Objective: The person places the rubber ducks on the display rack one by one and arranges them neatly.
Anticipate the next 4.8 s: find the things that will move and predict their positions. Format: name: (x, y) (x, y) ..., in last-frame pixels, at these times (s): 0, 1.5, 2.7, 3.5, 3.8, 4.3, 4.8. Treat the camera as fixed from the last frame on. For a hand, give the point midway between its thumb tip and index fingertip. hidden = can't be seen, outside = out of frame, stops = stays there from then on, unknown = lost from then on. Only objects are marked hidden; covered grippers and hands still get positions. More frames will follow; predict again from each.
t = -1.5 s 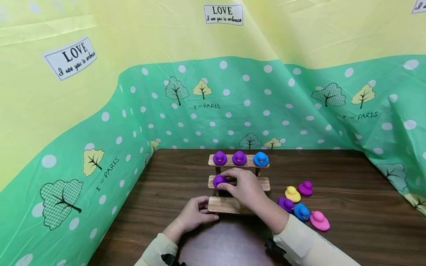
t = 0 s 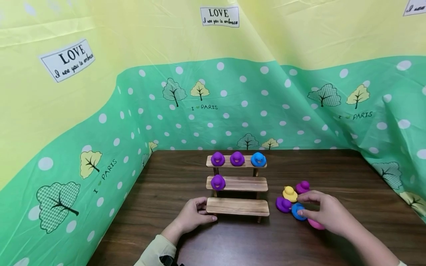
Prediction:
blue rubber duck: (299, 211) (299, 212) (300, 204) (290, 192) (281, 190) (267, 188) (256, 186)
right hand: (304, 206) (306, 212) (307, 202) (298, 190) (289, 189) (276, 186) (263, 184)

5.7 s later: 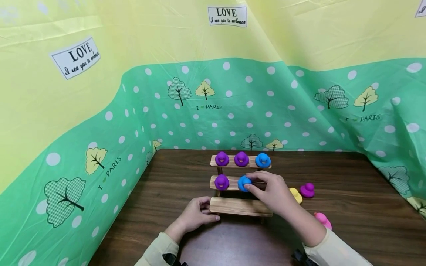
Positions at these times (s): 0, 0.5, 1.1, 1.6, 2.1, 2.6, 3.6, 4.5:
right hand: (252, 182) (247, 183) (246, 183) (247, 183) (248, 183) (272, 185) (325, 212) (326, 222)

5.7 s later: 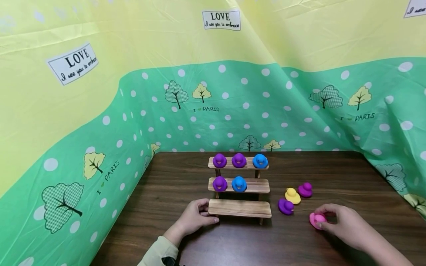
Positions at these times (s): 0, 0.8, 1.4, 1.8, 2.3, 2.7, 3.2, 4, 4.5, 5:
pink rubber duck: (318, 220) (316, 218) (311, 213) (306, 209) (300, 203) (293, 202) (283, 194) (268, 185) (261, 184) (260, 185)
right hand: (322, 220) (321, 218) (318, 213) (314, 209) (308, 202) (301, 202) (292, 194) (277, 185) (270, 184) (268, 184)

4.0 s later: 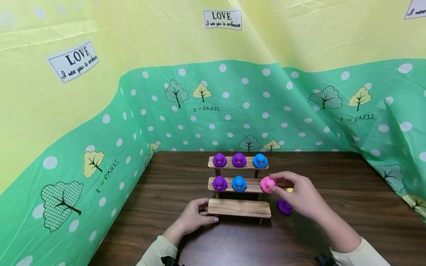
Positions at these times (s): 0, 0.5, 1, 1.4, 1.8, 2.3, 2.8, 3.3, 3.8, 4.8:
right hand: (277, 185) (270, 184) (268, 184) (282, 180) (293, 190) (295, 202) (294, 207) (293, 207) (293, 207) (289, 208)

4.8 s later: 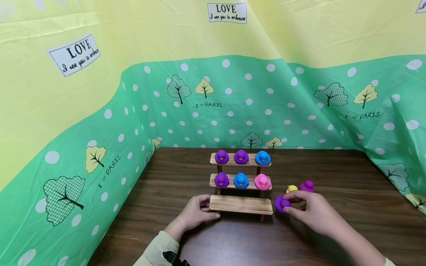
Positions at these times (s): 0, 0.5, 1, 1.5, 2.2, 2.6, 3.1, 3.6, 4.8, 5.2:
purple rubber duck: (282, 205) (272, 208) (260, 209) (246, 207) (231, 206) (226, 204) (223, 203) stops
right hand: (291, 206) (281, 210) (268, 210) (253, 208) (237, 208) (232, 205) (227, 203) (225, 204) (258, 206) (276, 203)

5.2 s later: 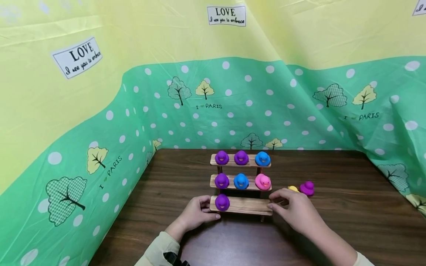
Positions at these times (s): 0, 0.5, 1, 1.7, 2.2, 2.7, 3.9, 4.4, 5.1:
yellow rubber duck: (293, 189) (293, 189) (293, 196) (295, 198) (294, 197) (294, 198) (291, 198) (284, 199) (267, 211)
right hand: (276, 204) (299, 186) (300, 194) (299, 199) (300, 199) (301, 198) (297, 198) (291, 199) (275, 211)

